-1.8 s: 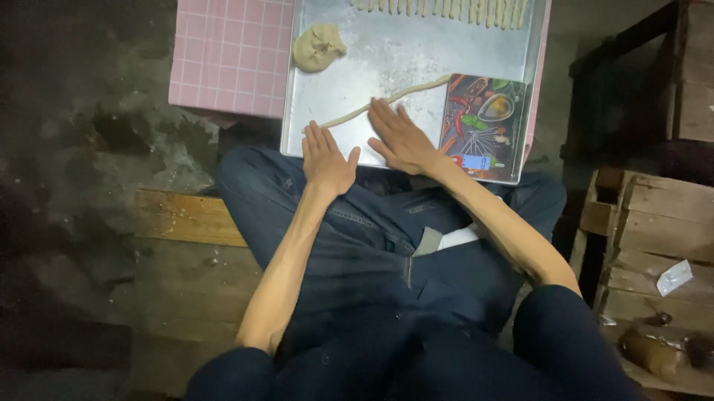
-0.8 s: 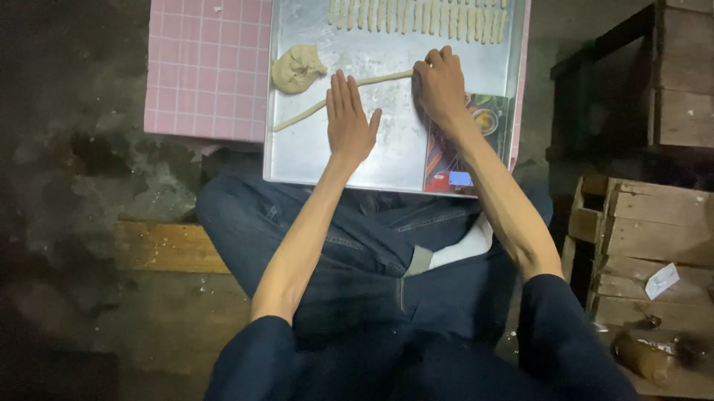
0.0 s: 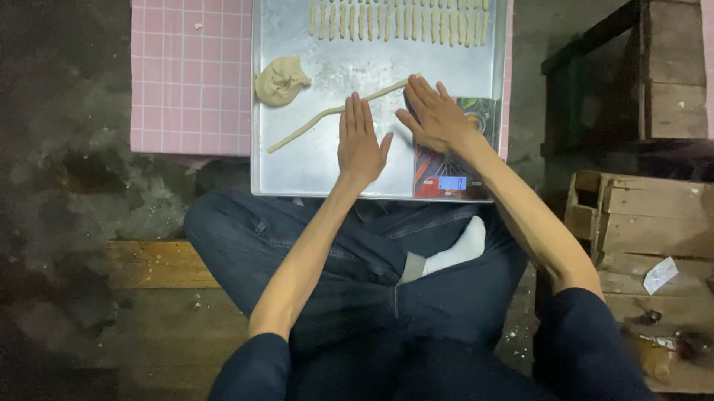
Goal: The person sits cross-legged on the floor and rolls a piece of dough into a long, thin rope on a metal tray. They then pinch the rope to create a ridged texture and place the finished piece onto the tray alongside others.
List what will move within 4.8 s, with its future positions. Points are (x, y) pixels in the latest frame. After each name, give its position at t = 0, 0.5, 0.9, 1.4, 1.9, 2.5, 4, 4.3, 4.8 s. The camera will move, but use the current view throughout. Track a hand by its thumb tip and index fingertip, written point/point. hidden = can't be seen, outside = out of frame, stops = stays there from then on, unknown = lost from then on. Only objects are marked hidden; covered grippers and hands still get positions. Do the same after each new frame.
long dough rope: (344, 108) (341, 106) (345, 95) (347, 102) (351, 102) stops
left hand: (392, 132)/(364, 100) (390, 132)/(363, 98) (403, 91)/(393, 60) (411, 107)/(398, 76) (410, 123)/(403, 93) (414, 109)/(413, 78) (417, 81)/(420, 65) (427, 96)/(432, 64) (430, 106)/(433, 77)
right hand: (398, 114)/(406, 83) (412, 103)/(413, 76) (393, 79)/(397, 58) (407, 97)/(411, 75) (433, 105)/(430, 88) (423, 100)/(424, 75) (433, 73)/(429, 67) (424, 86)/(435, 60) (430, 97)/(436, 81)

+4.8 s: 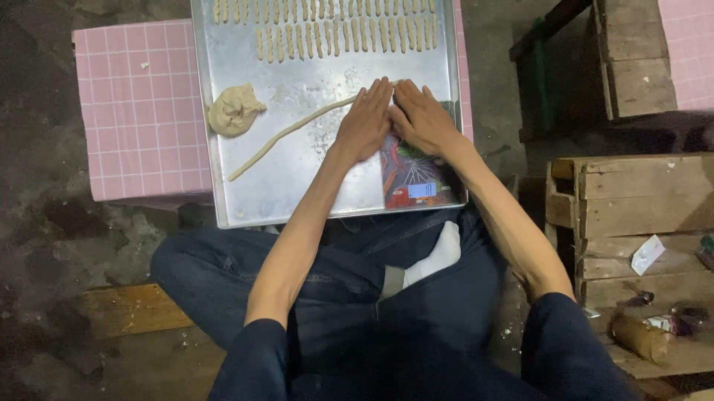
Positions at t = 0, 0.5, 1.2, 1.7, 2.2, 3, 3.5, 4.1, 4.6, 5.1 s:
long dough rope: (312, 116) (316, 113) (320, 113) (318, 117) (314, 109) (314, 134) (311, 117) (318, 117) (317, 125) (296, 133)
left hand: (391, 115)/(391, 85) (395, 113)/(388, 86) (385, 125)/(374, 94) (362, 140)/(349, 108) (334, 129)/(314, 97) (346, 166)/(327, 136) (303, 133)/(287, 99) (339, 121)/(335, 108) (362, 101)/(359, 99) (332, 148)/(334, 139)
right hand: (386, 108)/(394, 89) (395, 113)/(397, 92) (392, 111)/(395, 88) (356, 124)/(369, 93) (322, 121)/(337, 88) (327, 160)/(333, 124) (290, 128)/(294, 90) (417, 100)/(405, 91) (393, 95)/(394, 92) (357, 152)/(354, 142)

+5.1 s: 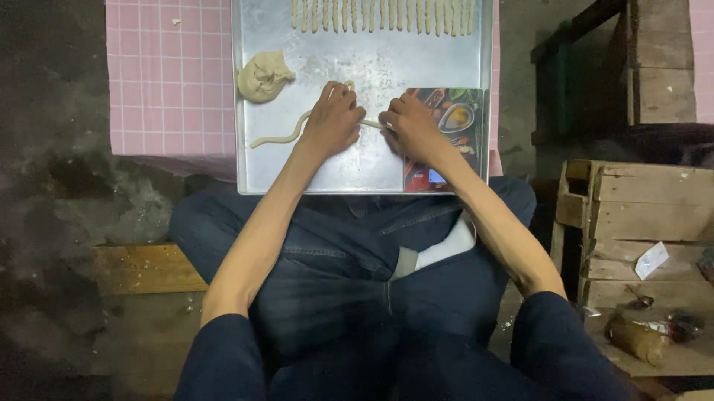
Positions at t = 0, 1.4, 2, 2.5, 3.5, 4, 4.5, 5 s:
long dough rope: (324, 106) (308, 118) (311, 115) (310, 115) (302, 119) (305, 118) (309, 116) (302, 119)
left hand: (357, 125)/(360, 116) (352, 122)/(364, 113) (355, 108)/(346, 106) (351, 110)/(350, 105) (356, 125)/(354, 123) (347, 121)/(359, 117) (357, 117)/(359, 111) (354, 114)/(356, 113)
right hand: (383, 131)/(380, 120) (376, 147)/(379, 138) (375, 113)/(378, 114) (357, 110)/(361, 111) (370, 116)/(368, 108) (361, 140)/(370, 136) (390, 130)/(389, 126) (357, 116)/(360, 116)

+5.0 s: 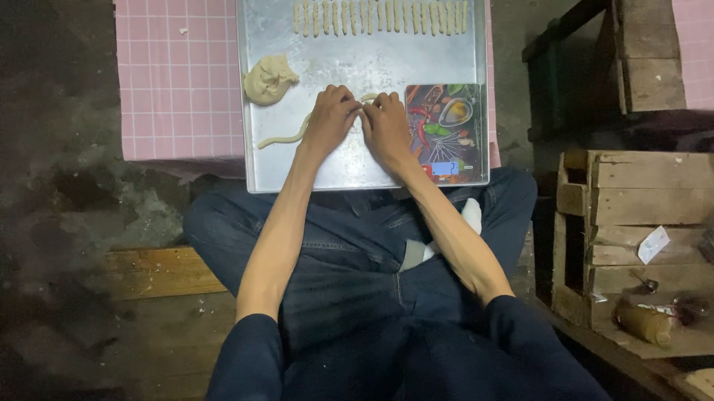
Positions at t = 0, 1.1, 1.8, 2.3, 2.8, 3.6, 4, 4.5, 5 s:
long dough rope: (308, 118) (313, 134) (311, 134) (308, 139) (307, 141) (323, 136) (323, 135) (317, 137) (311, 142)
left hand: (357, 111)/(359, 110) (351, 130)/(351, 128) (362, 122)/(362, 122) (366, 145)/(367, 144) (325, 143)/(328, 140) (360, 137)/(363, 140) (364, 133)/(362, 135) (358, 132)/(357, 131) (366, 149)/(369, 150)
right hand: (361, 112)/(364, 113) (369, 140)/(372, 140) (364, 127)/(367, 130) (379, 133)/(377, 125) (355, 150)/(356, 147) (377, 151)/(379, 152) (378, 151)/(379, 152) (362, 138)/(364, 140) (397, 141)/(394, 134)

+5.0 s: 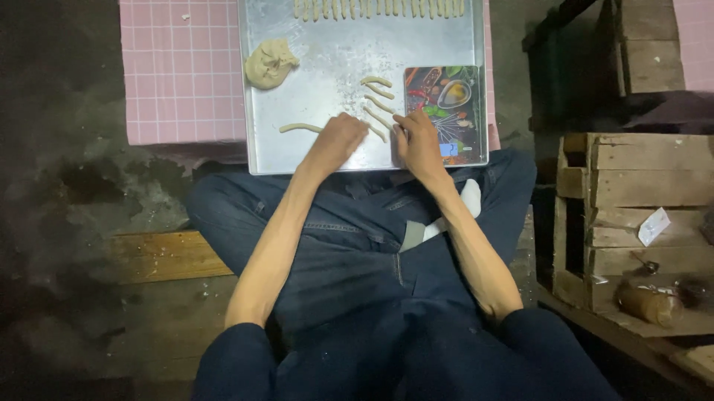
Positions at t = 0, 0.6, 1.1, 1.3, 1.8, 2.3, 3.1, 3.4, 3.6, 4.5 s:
long dough rope: (312, 128) (337, 123) (336, 126) (336, 127) (339, 125) hidden hidden hidden hidden hidden
short dough stick: (376, 80) (376, 80) (376, 80) (376, 80) (376, 80) (376, 80) (376, 80) (376, 80) (376, 80) (388, 69)
short dough stick: hidden hidden hidden hidden hidden (372, 140) (372, 140) (372, 140) (372, 140) (323, 99)
left hand: (366, 135)/(369, 136) (346, 126)/(346, 129) (356, 131)/(360, 131) (357, 130)/(360, 131) (353, 126)/(354, 126) (318, 114)/(319, 100) (264, 66)/(265, 45) (279, 67)/(257, 38) (295, 65)/(290, 29) (320, 104)/(322, 97)
right hand: (396, 126)/(394, 119) (365, 145)/(369, 142) (361, 140)/(367, 139) (362, 133)/(365, 134) (360, 134)/(362, 136) (386, 133)/(383, 127) (400, 132)/(401, 119) (407, 131)/(406, 119) (407, 127)/(405, 119) (389, 71)/(390, 75)

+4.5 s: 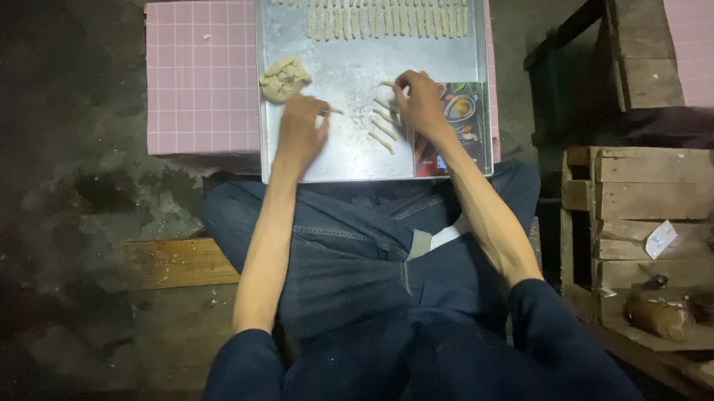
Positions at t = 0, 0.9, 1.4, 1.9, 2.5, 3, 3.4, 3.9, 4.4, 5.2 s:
short dough stick: (393, 85) (451, 121) (451, 121) (451, 121) (451, 121) (451, 121) (451, 121) (450, 117) (380, 128) hidden
short dough stick: (386, 106) (386, 106) (366, 100) (308, 112) stops
short dough stick: (385, 117) (385, 117) (381, 115) (378, 114) (316, 125) (306, 145) stops
short dough stick: (384, 129) (384, 129) (384, 129) (384, 129) (384, 129) (377, 128) (331, 123) hidden hidden hidden
short dough stick: (380, 141) (374, 142) (301, 123) stops
short dough stick: (331, 110) (297, 129) stops
left hand: (327, 117)/(330, 110) (366, 136)/(365, 139) (290, 127)/(289, 125) (298, 123)/(295, 117) (278, 107)/(280, 105) (284, 108)/(281, 108) (279, 106)/(276, 108) (295, 105)/(291, 104) (284, 101)/(274, 90) (273, 87)/(266, 78)
right hand: (393, 86)/(394, 90) (388, 107)/(389, 106) (367, 102)/(368, 99) (382, 113)/(381, 107) (326, 121)/(320, 114) (373, 130)/(372, 131) (328, 131)/(324, 128) (449, 124)/(456, 122) (380, 133)/(379, 127) (327, 74)/(344, 39)

